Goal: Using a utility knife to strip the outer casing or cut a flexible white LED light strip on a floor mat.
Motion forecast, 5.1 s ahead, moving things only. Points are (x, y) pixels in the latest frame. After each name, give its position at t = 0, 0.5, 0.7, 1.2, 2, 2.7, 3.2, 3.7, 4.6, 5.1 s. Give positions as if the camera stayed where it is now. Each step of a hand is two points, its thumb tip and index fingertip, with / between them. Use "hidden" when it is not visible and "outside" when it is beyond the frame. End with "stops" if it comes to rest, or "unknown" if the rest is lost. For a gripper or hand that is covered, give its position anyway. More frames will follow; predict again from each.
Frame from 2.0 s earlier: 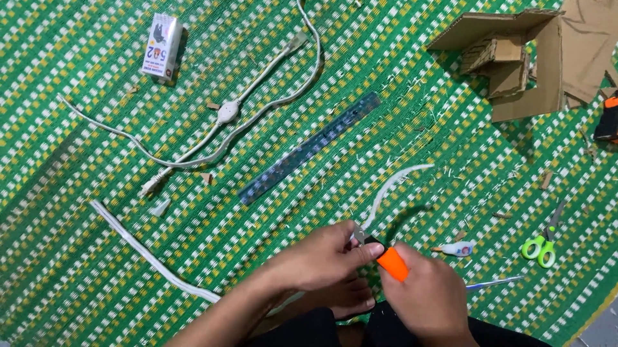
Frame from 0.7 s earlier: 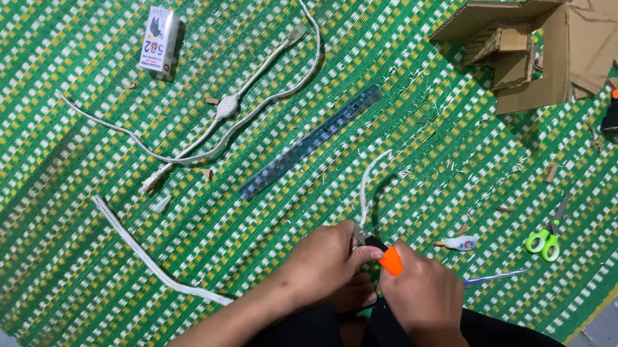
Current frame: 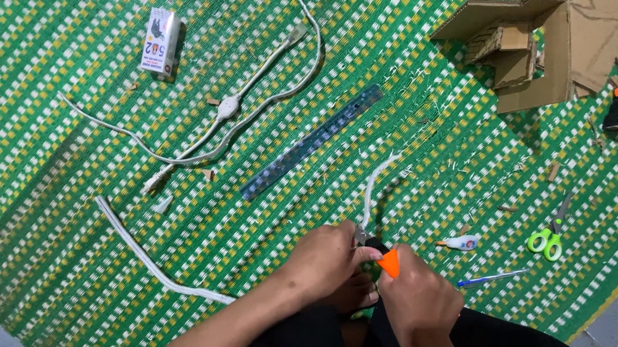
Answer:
orange and black utility knife: (389, 262) (391, 238) (392, 243) (396, 255) (390, 256) (389, 262) (392, 250) (397, 249) (398, 252) (388, 248)
flat white LED strip: (226, 300) (232, 295) (231, 293) (228, 293) (230, 294) (230, 296) (236, 293) (234, 293) stops
left hand: (374, 255)/(350, 249) (379, 248)/(345, 250) (374, 243)/(347, 243) (381, 258)/(353, 249) (378, 257)/(352, 255) (377, 264)/(355, 255) (376, 244)/(345, 255) (376, 244)/(345, 246) (380, 253)/(348, 244) (370, 243)/(347, 237)
right hand: (398, 273)/(404, 268) (393, 248)/(399, 248) (387, 249)/(398, 253) (385, 260)/(401, 271) (391, 268)/(396, 270) (394, 270)/(397, 261) (395, 260)/(401, 259) (386, 252)/(392, 259) (400, 259)/(405, 258) (395, 255)/(401, 250)

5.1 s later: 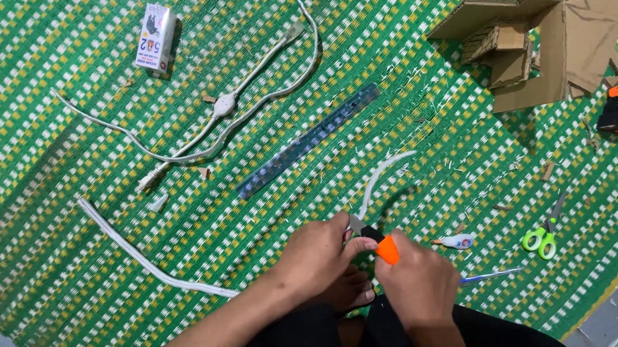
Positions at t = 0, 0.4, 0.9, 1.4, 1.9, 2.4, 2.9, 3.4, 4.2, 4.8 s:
orange and black utility knife: (387, 250) (388, 246) (391, 255) (388, 255) (394, 260) (389, 252) (395, 253) (393, 253) (388, 252) (398, 256)
flat white LED strip: (230, 293) (236, 288) (244, 279) (245, 278) (245, 285) (246, 284) (245, 278) (245, 274) (243, 273) (246, 279)
left hand: (369, 244)/(346, 238) (371, 239)/(341, 240) (376, 250)/(346, 238) (373, 250)/(343, 242) (380, 258)/(348, 247) (374, 247)/(347, 244) (381, 250)/(341, 244) (378, 248)/(343, 245) (374, 245)/(343, 245) (385, 256)/(338, 248)
right hand: (394, 256)/(400, 251) (393, 253)/(398, 256) (389, 260)/(398, 265) (390, 262)/(394, 262) (391, 266)/(394, 263) (392, 260)/(395, 262) (394, 261)/(398, 253) (393, 260)/(398, 266) (394, 259)/(396, 246) (388, 262)/(392, 267)

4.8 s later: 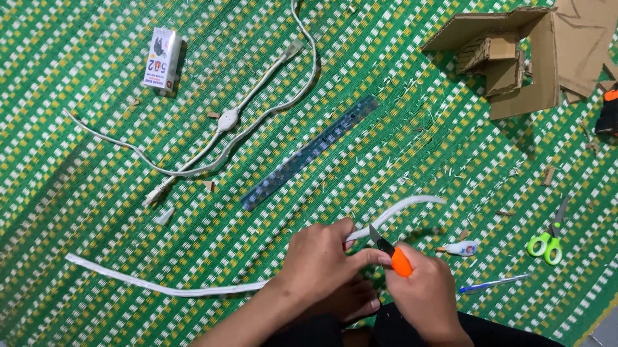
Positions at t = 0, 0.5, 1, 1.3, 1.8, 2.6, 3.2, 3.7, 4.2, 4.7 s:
orange and black utility knife: (401, 262) (398, 262) (395, 256) (394, 255) (420, 246) (397, 262) (401, 267) (393, 263) stops
flat white LED strip: (250, 287) (252, 278) (253, 275) (250, 271) (252, 276) (251, 291) (250, 287) (249, 280) stops
left hand: (387, 262)/(340, 255) (385, 257)/(338, 255) (379, 249)/(349, 249) (375, 243)/(349, 247) (385, 247)/(338, 250) (379, 252)/(346, 252) (384, 263)/(346, 256) (376, 254)/(350, 250) stops
right hand: (391, 268)/(395, 273) (385, 269)/(391, 279) (397, 262)/(400, 270) (399, 262)/(402, 254) (415, 245)/(418, 256) (403, 269)/(410, 259) (400, 275)/(405, 275) (399, 272)/(403, 268) (395, 267)/(398, 267) (397, 268)/(399, 264)

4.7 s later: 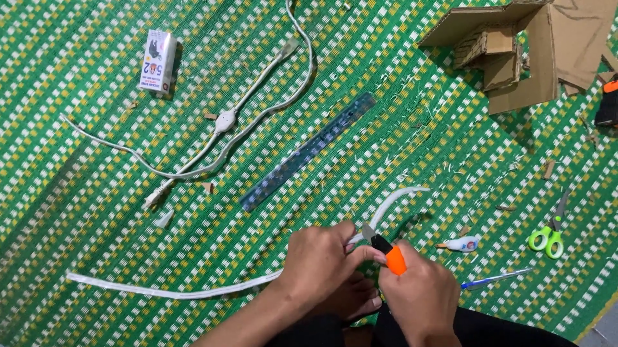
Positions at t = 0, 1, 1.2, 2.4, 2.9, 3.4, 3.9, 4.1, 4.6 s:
flat white LED strip: (251, 283) (255, 283) (255, 282) (251, 281) (250, 271) stops
right hand: (398, 266)/(399, 262) (398, 268)/(402, 271) (400, 272)/(399, 269) (401, 266)/(405, 254) (390, 268)/(393, 274) (394, 270)/(398, 273) (397, 271)/(393, 263) (397, 271)/(392, 264) (398, 266)/(398, 274)

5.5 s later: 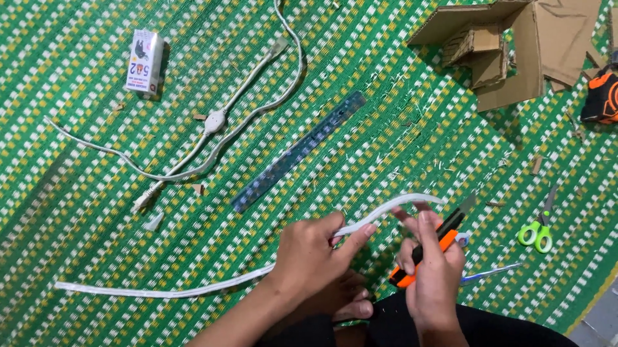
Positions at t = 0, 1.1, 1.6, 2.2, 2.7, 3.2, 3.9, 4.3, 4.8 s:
orange and black utility knife: (436, 239) (432, 241) (401, 257) (404, 255) (397, 260) (392, 262) (397, 256) stops
flat white LED strip: (244, 278) (214, 301) (221, 301) (239, 304) (234, 312) stops
left hand: (366, 229)/(336, 246) (380, 264)/(355, 267) (376, 252)/(359, 260) (389, 254)/(354, 253) (386, 261)/(352, 254) (382, 262)/(352, 255) (389, 263)/(345, 251) (388, 262)/(347, 256) (386, 260)/(347, 251)
right hand: (426, 219)/(421, 213) (403, 231)/(401, 244) (400, 267)/(408, 276) (407, 271)/(414, 276) (400, 272)/(403, 283) (396, 276)/(398, 286) (401, 273)/(403, 282) (403, 270)/(405, 279) (400, 270)/(398, 274)

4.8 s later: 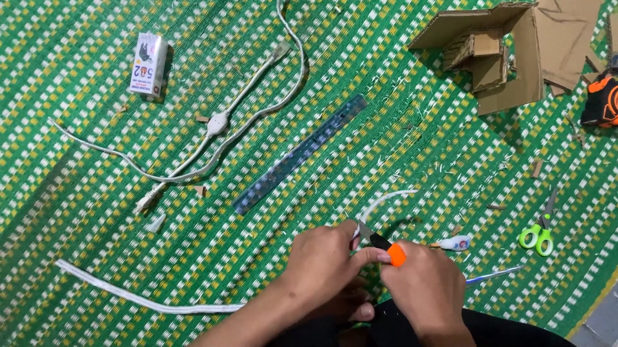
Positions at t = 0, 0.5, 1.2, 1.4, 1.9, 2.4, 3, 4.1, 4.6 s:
orange and black utility knife: (396, 254) (405, 253) (408, 263) (408, 263) (406, 258) (397, 259) (397, 259) (405, 261) (402, 258)
left hand: (387, 260)/(348, 251) (385, 249)/(363, 228) (384, 253)/(359, 254) (383, 253)/(358, 253) (384, 246)/(359, 244) (384, 244)/(356, 242) (384, 247)/(354, 244) (386, 252)/(359, 248) (387, 251)/(354, 237)
right hand: (400, 270)/(399, 275) (402, 265)/(408, 273) (402, 272)/(412, 284) (403, 273)/(413, 286) (404, 268)/(412, 279) (401, 269)/(405, 281) (405, 271)/(410, 283) stops

